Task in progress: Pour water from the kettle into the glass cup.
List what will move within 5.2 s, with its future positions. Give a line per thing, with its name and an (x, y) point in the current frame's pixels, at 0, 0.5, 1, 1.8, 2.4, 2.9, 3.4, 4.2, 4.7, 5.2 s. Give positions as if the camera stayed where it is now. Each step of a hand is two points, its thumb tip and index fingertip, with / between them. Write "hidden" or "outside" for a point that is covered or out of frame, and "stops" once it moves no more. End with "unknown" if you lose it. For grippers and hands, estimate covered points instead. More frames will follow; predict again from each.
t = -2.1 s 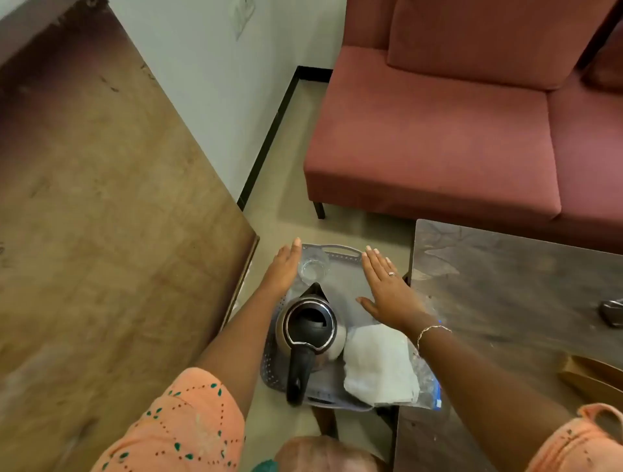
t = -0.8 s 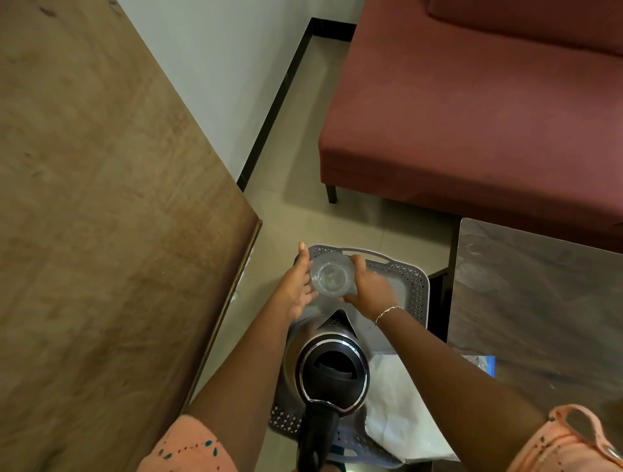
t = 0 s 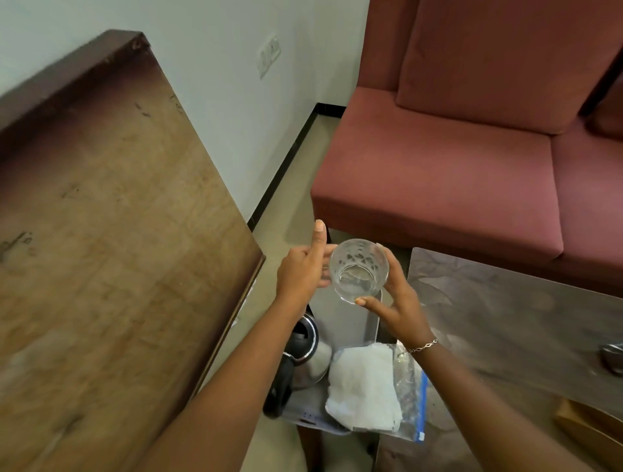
clear glass cup: (358, 270) (427, 307) (458, 340) (453, 349) (482, 366) (526, 386) (550, 403) (559, 423) (554, 426) (555, 433)
steel kettle with black handle: (302, 352) (302, 352) (302, 352) (295, 348) (316, 343) (392, 388) (443, 401) (516, 410) (522, 409) (513, 401)
left hand: (322, 221)/(343, 246) (361, 259)/(396, 280) (284, 361)/(268, 361) (283, 386)/(270, 371) (267, 381)/(274, 365) (313, 367)/(362, 378) (452, 345)/(456, 326) outside/(578, 321) outside/(607, 311) outside/(610, 310)
right hand: (352, 299)/(377, 245) (399, 344)/(431, 274) (434, 380)/(460, 301) (422, 386)/(461, 312) (445, 408)/(490, 324) (483, 423)/(535, 341) (493, 436)/(562, 369) (520, 456)/(566, 378) (518, 464)/(561, 384) outside/(563, 394)

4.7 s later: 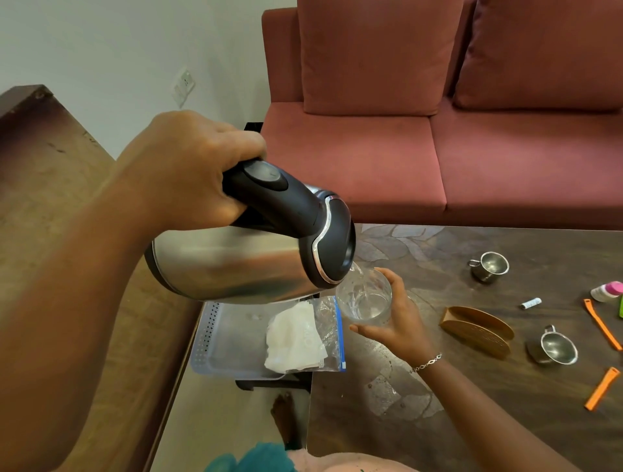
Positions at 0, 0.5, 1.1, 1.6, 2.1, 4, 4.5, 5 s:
clear glass cup: (365, 295) (368, 300) (374, 307) (378, 313) (381, 318) (394, 330) (398, 330) (393, 322)
steel kettle with black handle: (253, 246) (258, 248) (263, 255) (262, 257) (259, 260) hidden hidden (282, 262)
left hand: (244, 176)/(241, 175) (243, 180)/(246, 176) (257, 187)/(254, 180) (252, 192)/(252, 180) (261, 201)/(257, 186) unknown
right hand: (347, 326)/(371, 270) (351, 333)/(375, 276) (357, 338)/(381, 282) (361, 343)/(384, 286) (366, 348)/(388, 290) (379, 362)/(404, 303) (381, 361)/(405, 303) (375, 355)/(402, 294)

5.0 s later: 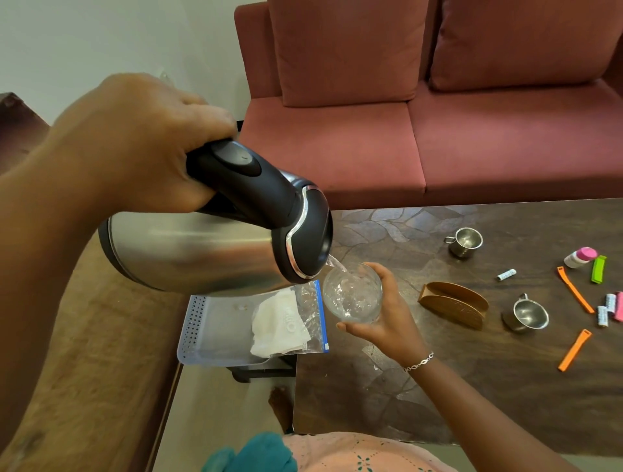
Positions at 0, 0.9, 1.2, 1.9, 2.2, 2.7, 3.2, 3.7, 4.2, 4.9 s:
clear glass cup: (352, 293) (348, 287) (350, 288) (350, 292) (349, 293) (347, 293) (344, 288) (329, 280) (298, 281) (270, 267)
steel kettle with black handle: (220, 234) (226, 235) (237, 241) (241, 249) (239, 252) (238, 252) (236, 248) (218, 256) (191, 278) (201, 293)
left hand: (233, 190)/(235, 161) (234, 188)/(234, 170) (241, 178)/(229, 169) (245, 189)/(235, 184) (245, 193)/(235, 188) (243, 194)/(231, 189) (211, 192)/(209, 183) (144, 221)/(154, 211) (140, 278)/(140, 272) (174, 303)/(165, 298)
right hand: (335, 325)/(360, 266) (330, 321)/(355, 260) (331, 320)/(356, 258) (331, 324)/(355, 263) (330, 326)/(353, 264) (328, 326)/(353, 264) (325, 321)/(348, 260) (310, 315)/(333, 253) (282, 318)/(299, 254) (252, 310)/(271, 243)

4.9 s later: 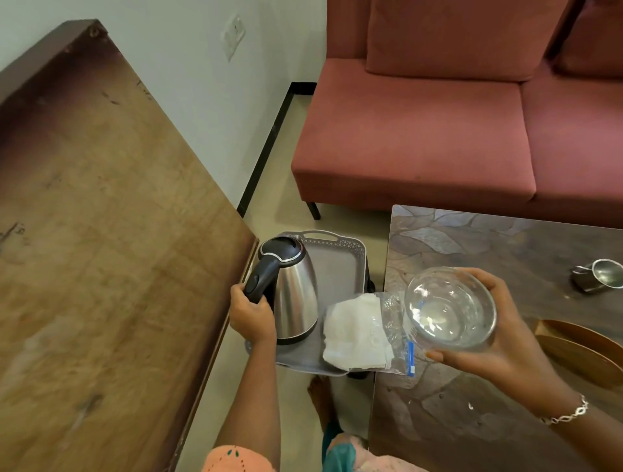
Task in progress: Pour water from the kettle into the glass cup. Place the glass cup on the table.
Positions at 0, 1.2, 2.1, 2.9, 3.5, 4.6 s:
clear glass cup: (449, 310) (458, 326) (509, 353) (551, 405) (591, 369) (540, 273)
steel kettle with black handle: (286, 289) (288, 310) stops
left hand: (259, 298)/(250, 291) (275, 339)/(260, 339) (481, 343)/(452, 339) (530, 395)/(515, 386) (593, 361)/(580, 360) (576, 291)/(550, 295)
right hand: (421, 365)/(448, 274) (442, 387)/(462, 295) (508, 415)/(529, 322) outside/(584, 365) (606, 407)/(619, 315) (546, 287)/(558, 249)

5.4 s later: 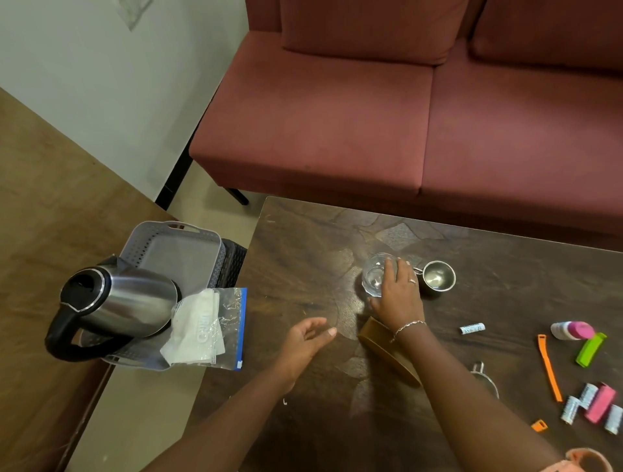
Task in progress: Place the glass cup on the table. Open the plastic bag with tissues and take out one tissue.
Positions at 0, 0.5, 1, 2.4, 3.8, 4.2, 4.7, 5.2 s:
clear glass cup: (379, 276) (363, 284) (363, 284) (363, 284) (363, 284) (363, 284) (363, 284) hidden
clear zip bag of tissues: (204, 328) (204, 328) (204, 328) (159, 315) (185, 236) (184, 228) (195, 215) (176, 214)
left hand: (334, 332)/(329, 319) (265, 348)/(262, 332) (197, 355)/(199, 346) (91, 287)/(97, 281) outside outside (189, 247)/(196, 246) (177, 249)/(185, 246)
right hand: (368, 297)/(389, 259) (330, 337)/(350, 301) (250, 344)/(264, 322) (140, 254)/(138, 256) (244, 178)/(259, 184) (240, 207)/(258, 191) (207, 242)/(200, 246) (190, 261)/(178, 247)

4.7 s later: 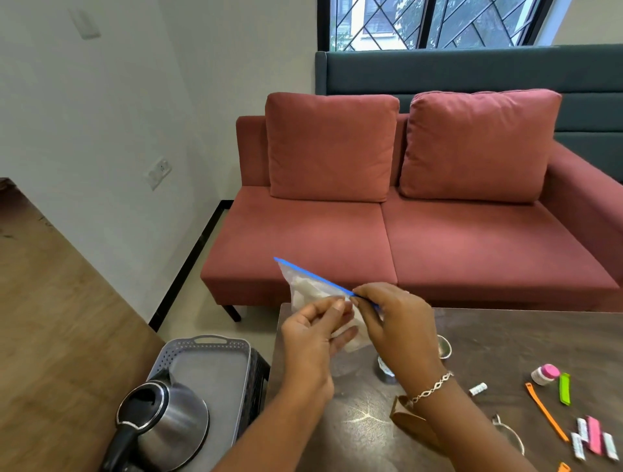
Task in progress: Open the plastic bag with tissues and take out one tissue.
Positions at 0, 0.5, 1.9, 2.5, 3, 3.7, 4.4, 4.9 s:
clear zip bag of tissues: (313, 297) (298, 299) (325, 331) (340, 342) (351, 348) (337, 328) (337, 360) (336, 356)
left hand: (343, 304)/(347, 302) (331, 308)/(339, 304) (289, 333)/(289, 323) (323, 351)/(325, 348) (325, 371)/(336, 335) (365, 388)/(380, 357) (281, 324)/(286, 308) (279, 330)/(284, 306)
right hand: (355, 298)/(353, 300) (343, 311)/(335, 305) (352, 334)/(350, 335) (359, 336)/(352, 332) (373, 329)/(363, 335) (367, 378)/(338, 422) unknown

